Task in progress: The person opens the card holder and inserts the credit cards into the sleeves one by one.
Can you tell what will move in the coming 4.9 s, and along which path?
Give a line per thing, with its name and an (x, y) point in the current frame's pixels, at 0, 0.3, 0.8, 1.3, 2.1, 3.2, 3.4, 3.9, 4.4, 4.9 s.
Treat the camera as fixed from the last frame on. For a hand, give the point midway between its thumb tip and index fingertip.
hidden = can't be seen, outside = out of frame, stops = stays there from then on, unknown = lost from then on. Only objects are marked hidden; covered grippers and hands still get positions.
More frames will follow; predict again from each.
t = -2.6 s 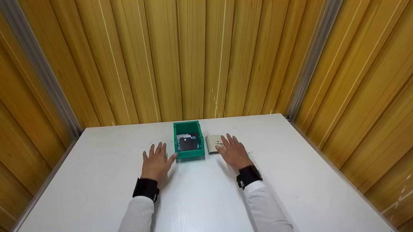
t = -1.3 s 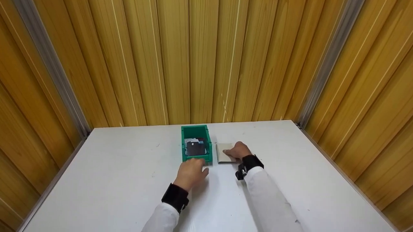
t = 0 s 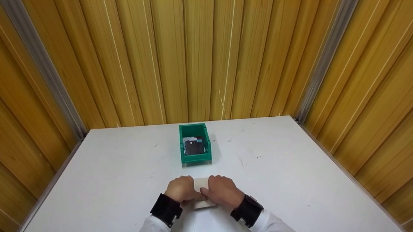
beige card holder: (203, 193) (203, 193) (204, 193) (206, 190) (204, 191) (200, 194) (196, 194) (190, 195) stops
left hand: (202, 200) (202, 199) (203, 198) (209, 191) (208, 189) (201, 188) (192, 187) (176, 190) (174, 194) (172, 185)
right hand: (211, 193) (212, 193) (222, 194) (225, 195) (224, 195) (224, 195) (224, 195) (225, 195) (227, 193) (222, 184)

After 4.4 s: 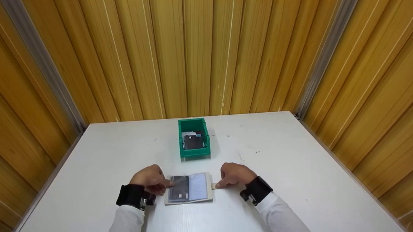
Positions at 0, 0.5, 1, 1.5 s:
left hand: (173, 188) (171, 179) (170, 165) (192, 142)
right hand: (225, 187) (220, 178) (223, 163) (229, 154)

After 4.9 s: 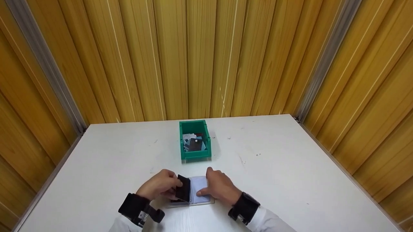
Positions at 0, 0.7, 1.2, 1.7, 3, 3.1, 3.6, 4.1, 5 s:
black credit card: (183, 188) (184, 189) (184, 189) (187, 189) (193, 188) (195, 189) (198, 189) stops
left hand: (184, 186) (185, 187) (184, 188) (186, 189) (190, 190) (191, 190) (194, 192) stops

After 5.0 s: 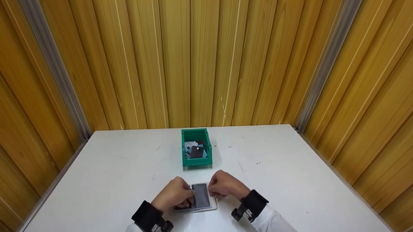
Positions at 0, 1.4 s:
left hand: (196, 199) (194, 180)
right hand: (213, 193) (197, 146)

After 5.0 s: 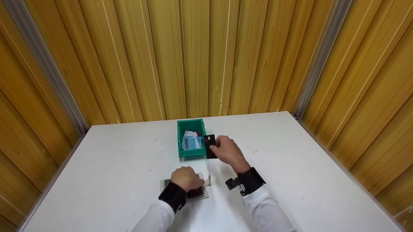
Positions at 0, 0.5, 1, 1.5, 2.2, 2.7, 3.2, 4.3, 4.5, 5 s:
black credit card: (196, 191) (196, 191) hidden hidden (182, 185) (182, 185) (181, 185) (180, 185) hidden hidden
black credit card: (210, 146) (211, 148) (210, 149) (210, 150) (208, 154) (199, 174) (197, 181) (195, 184) (192, 184) (187, 184)
left hand: (201, 184) (204, 184) (196, 180) (189, 173) (180, 182) stops
right hand: (216, 149) (217, 150) (216, 151) (217, 151) (213, 151) (204, 168) (203, 176) (200, 179) (198, 179) (194, 180)

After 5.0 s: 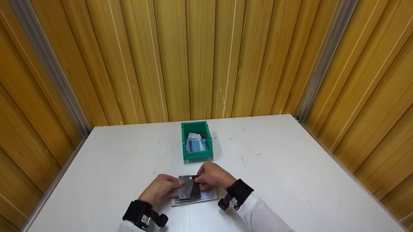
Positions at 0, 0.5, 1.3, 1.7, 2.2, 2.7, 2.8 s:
left hand: (186, 185) (187, 185) (188, 184) (187, 184) (183, 186) (185, 158) (188, 153)
right hand: (200, 183) (201, 186) (199, 184) (200, 183) (206, 171) (212, 157) (212, 155)

